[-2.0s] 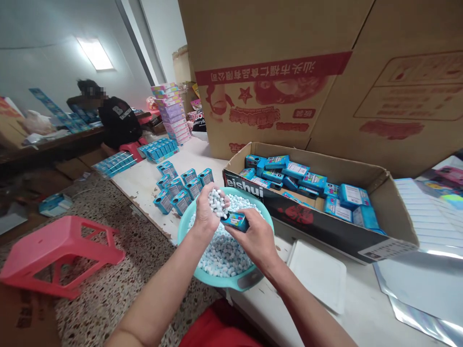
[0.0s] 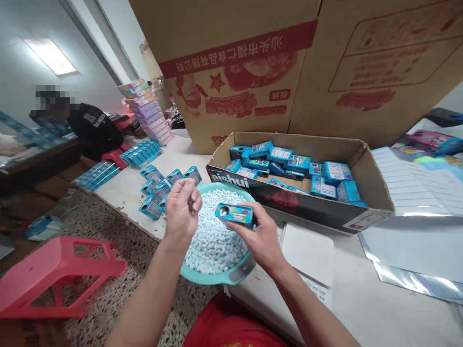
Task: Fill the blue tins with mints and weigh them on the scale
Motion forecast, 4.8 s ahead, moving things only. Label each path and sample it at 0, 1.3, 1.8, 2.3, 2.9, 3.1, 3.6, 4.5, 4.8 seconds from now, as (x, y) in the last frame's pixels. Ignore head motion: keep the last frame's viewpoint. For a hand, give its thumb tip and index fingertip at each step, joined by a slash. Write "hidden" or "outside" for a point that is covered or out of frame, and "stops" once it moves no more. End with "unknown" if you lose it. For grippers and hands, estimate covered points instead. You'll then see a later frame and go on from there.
blue mint tin: (235, 215) (310, 238) stops
blue mint tin: (337, 173) (337, 173) (336, 174) (430, 184) (427, 341) (423, 346) (417, 341) (421, 337) (421, 336)
left hand: (201, 182)/(196, 187) (222, 244)/(221, 234) (223, 241)/(222, 233) (222, 234)/(223, 235) (218, 201)/(216, 202) (226, 209)/(223, 211) (290, 229)/(290, 230) (304, 220)/(314, 227) (301, 214)/(301, 216)
right hand: (226, 221)/(233, 208) (322, 169)/(334, 159) (319, 165)/(336, 157) (432, 197)/outside (411, 345)/outside (399, 344)/outside (392, 340)/outside (396, 340)/outside (397, 340)/outside

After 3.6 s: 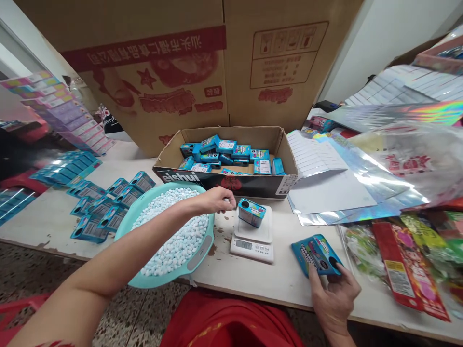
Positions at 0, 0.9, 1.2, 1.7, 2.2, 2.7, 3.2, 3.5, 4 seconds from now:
blue mint tin: (251, 213) (251, 213) (251, 213) (251, 213) (251, 213) (251, 213) (229, 200) (194, 203) (199, 201)
blue mint tin: (317, 257) (319, 254) (319, 254) (318, 255) (318, 255) (297, 253) stops
left hand: (231, 208)/(232, 209) (243, 198)/(252, 202) (239, 193)/(240, 196) (184, 222)/(182, 222) (183, 219)/(182, 221) (173, 228)/(173, 230) (166, 210)/(176, 210) (166, 199)/(177, 196) (168, 203)/(173, 199)
right hand: (307, 264)/(337, 264) (309, 263)/(337, 264) (309, 263)/(338, 265) (309, 264)/(339, 266) (307, 264)/(338, 264) (283, 259)/(321, 260) (225, 208)/(230, 196) (190, 205)/(190, 198) (190, 206)/(193, 197)

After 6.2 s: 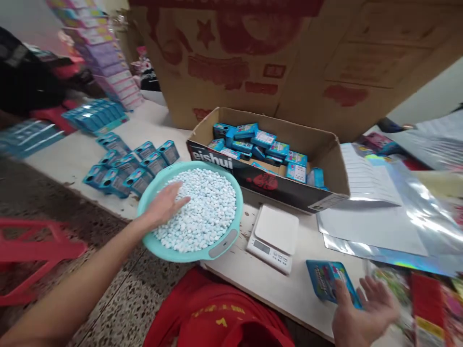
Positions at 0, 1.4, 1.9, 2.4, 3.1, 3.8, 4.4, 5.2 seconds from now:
blue mint tin: (331, 282) (317, 264) (228, 207) (204, 198) (205, 193) (204, 195) (206, 196) (234, 193)
left hand: (185, 197)/(181, 184) (184, 182)/(187, 187) (178, 177)/(180, 182) unknown
right hand: (335, 276)/(378, 278) (316, 267)/(323, 251) (223, 203)/(234, 191) (197, 202)/(205, 194) (197, 199)/(204, 190) (196, 201)/(204, 191) (196, 201)/(203, 191) (226, 196)/(237, 182)

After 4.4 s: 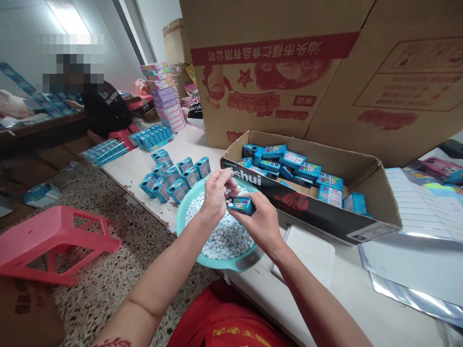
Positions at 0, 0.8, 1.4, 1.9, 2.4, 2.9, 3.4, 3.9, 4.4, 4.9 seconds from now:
blue mint tin: (241, 205) (269, 204) (252, 209) (238, 205) (236, 206) (238, 203) (240, 204) (256, 214) (319, 246) (316, 249)
left hand: (234, 169)/(233, 176) (244, 207)/(241, 206) (227, 177)/(226, 185) (227, 167)/(225, 175) (232, 166)/(227, 176) (231, 165)/(229, 176) (232, 167)/(228, 178) (232, 204)/(230, 205) (233, 224)/(237, 218) (226, 200)/(221, 197)
right hand: (231, 209)/(237, 201) (261, 206)/(270, 195) (244, 208)/(252, 200) (229, 209)/(236, 202) (229, 209)/(235, 201) (227, 209)/(234, 201) (231, 209)/(236, 201) (250, 217)/(258, 205) (314, 241)/(324, 237) (352, 270)/(363, 268)

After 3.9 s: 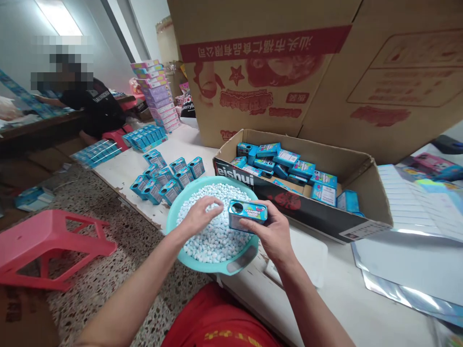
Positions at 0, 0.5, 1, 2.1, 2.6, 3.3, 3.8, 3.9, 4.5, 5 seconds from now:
blue mint tin: (247, 215) (312, 246) (309, 249) stops
left hand: (223, 205)/(222, 206) (227, 225)/(230, 218) (218, 201)/(213, 198) (223, 191)/(217, 197) (213, 190)/(215, 195) (332, 199)/(317, 214) (330, 200)/(319, 213) (329, 202)/(319, 213) (262, 209)/(254, 209) (231, 217)/(229, 216)
right hand: (240, 219)/(249, 206) (306, 242)/(317, 237) (345, 270)/(356, 267) (343, 288)/(343, 287) (348, 302)/(346, 301) (351, 311)/(347, 309) (350, 309)/(347, 307) (350, 309)/(347, 307) (355, 313)/(354, 312) (347, 304)/(345, 303)

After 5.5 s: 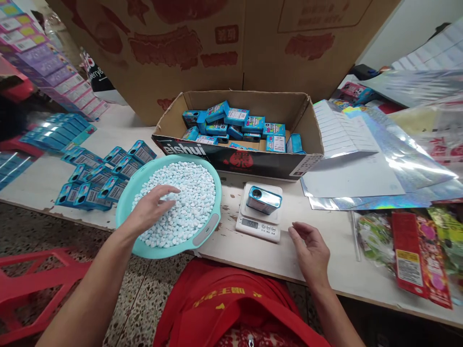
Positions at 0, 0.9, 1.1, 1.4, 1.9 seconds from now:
blue mint tin: (264, 200) (213, 183) (212, 183) (213, 182) (219, 186)
left hand: (178, 199)/(178, 193) (179, 173)/(188, 174) (187, 180)/(188, 176) (195, 186)/(194, 177) (191, 179)/(203, 174)
right hand: (290, 228)/(295, 223) (207, 187)/(210, 176) (208, 186)/(211, 175) (212, 189)/(215, 176) (218, 191)/(224, 178)

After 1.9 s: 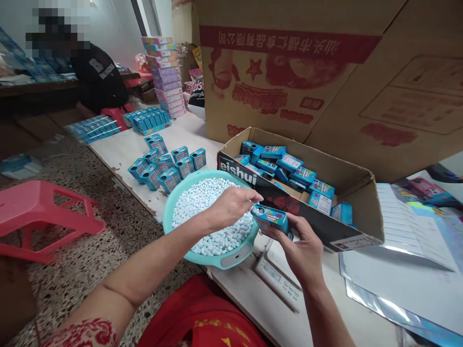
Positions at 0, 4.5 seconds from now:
blue mint tin: (271, 220) (156, 156)
left hand: (252, 203)/(263, 203) (165, 160)/(141, 151)

